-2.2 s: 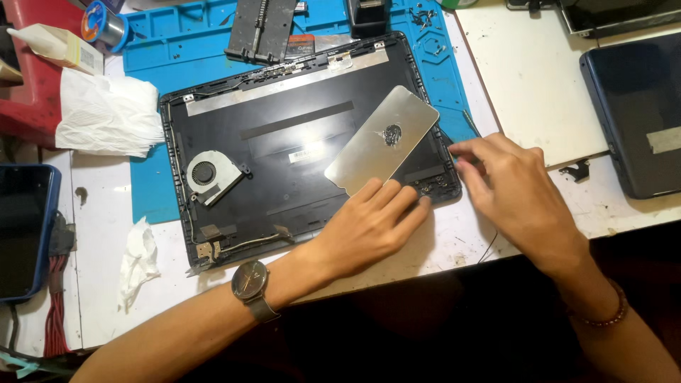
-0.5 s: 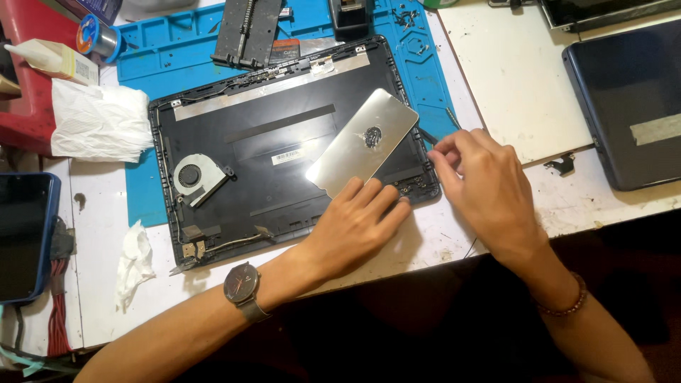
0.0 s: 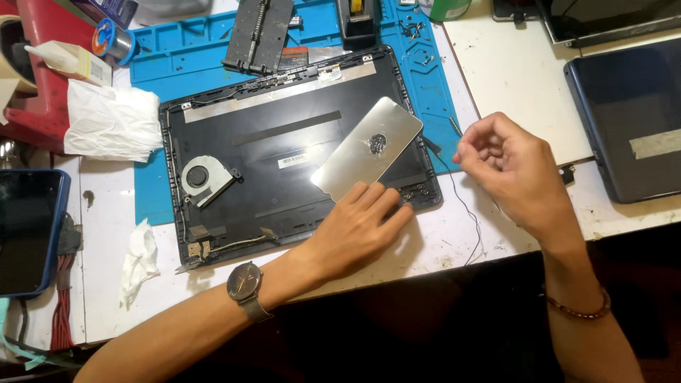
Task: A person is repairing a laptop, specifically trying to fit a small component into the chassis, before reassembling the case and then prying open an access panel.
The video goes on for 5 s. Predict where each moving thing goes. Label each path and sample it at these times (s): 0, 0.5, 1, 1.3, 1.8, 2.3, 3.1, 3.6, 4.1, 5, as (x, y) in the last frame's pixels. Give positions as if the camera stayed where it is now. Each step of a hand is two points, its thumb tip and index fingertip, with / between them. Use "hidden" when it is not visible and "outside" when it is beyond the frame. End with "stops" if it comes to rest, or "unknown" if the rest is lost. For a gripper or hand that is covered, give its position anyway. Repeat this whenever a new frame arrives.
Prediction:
left hand: (393, 208)/(397, 212) (399, 215)/(411, 207) (399, 216)/(411, 205) (401, 216)/(413, 206) (398, 213)/(412, 203) (399, 214)/(413, 203) (399, 216)/(416, 203) (400, 214)/(415, 204) (401, 212)/(414, 203) (402, 210)/(409, 203)
right hand: (461, 154)/(460, 151) (435, 186)/(438, 176) (437, 189)/(442, 189) (437, 187)/(442, 191) (435, 188)/(438, 189) (438, 182)/(442, 185) (440, 187)/(442, 188) (443, 184)/(446, 184) (440, 188)/(441, 197) (443, 197)/(443, 198)

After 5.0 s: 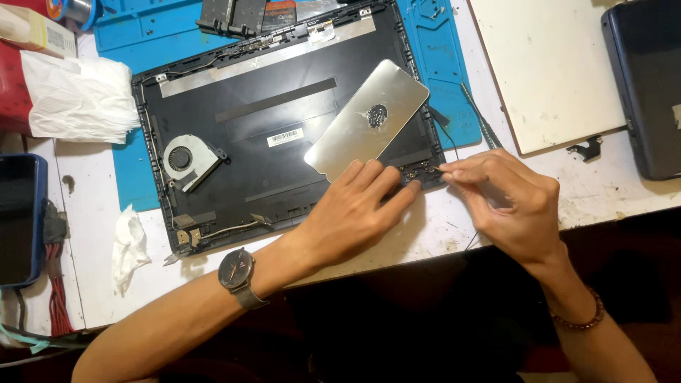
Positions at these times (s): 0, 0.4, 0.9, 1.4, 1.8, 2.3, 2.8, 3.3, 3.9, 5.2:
right hand: (448, 177)/(448, 178) (445, 176)/(449, 180) (446, 176)/(451, 185) (451, 178)/(452, 181) (449, 180)/(451, 181) (453, 173)/(455, 176) (454, 168)/(454, 175) (454, 171)/(450, 176) (452, 169)/(458, 169) (452, 178)/(454, 170)

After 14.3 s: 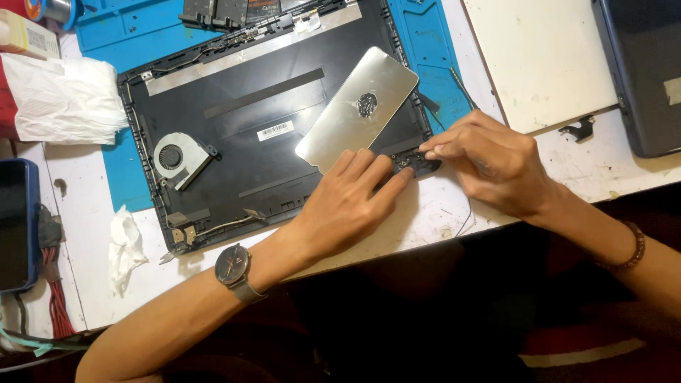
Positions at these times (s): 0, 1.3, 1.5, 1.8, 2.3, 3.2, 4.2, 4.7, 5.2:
right hand: (438, 154)/(436, 155) (435, 160)/(437, 158) (439, 157)/(438, 159) (433, 159)/(434, 163) (430, 181)/(428, 170) (430, 159)/(429, 158) (432, 150)/(433, 152) (432, 150)/(432, 153) (437, 147)/(436, 153)

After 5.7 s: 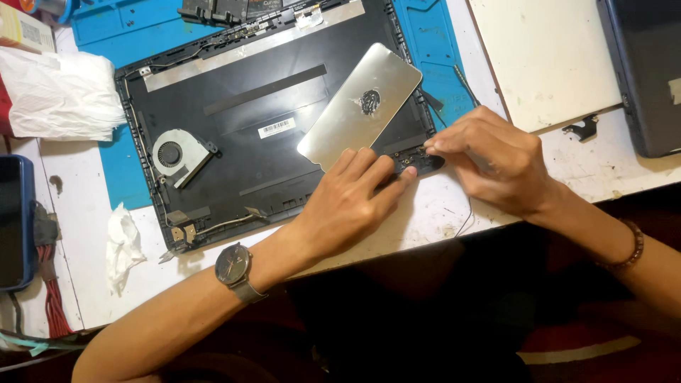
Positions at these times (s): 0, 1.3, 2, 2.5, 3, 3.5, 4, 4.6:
tiny thin metal piece: (422, 147) (419, 158) stops
left hand: (403, 182)/(408, 171) (396, 175)/(394, 173) (401, 174)/(390, 179) stops
right hand: (440, 148)/(437, 151) (436, 161)/(437, 161) (426, 159)/(427, 162) (422, 156)/(427, 164) (426, 159)/(427, 164) (429, 156)/(426, 161) (426, 156)/(427, 161) (431, 158)/(429, 163)

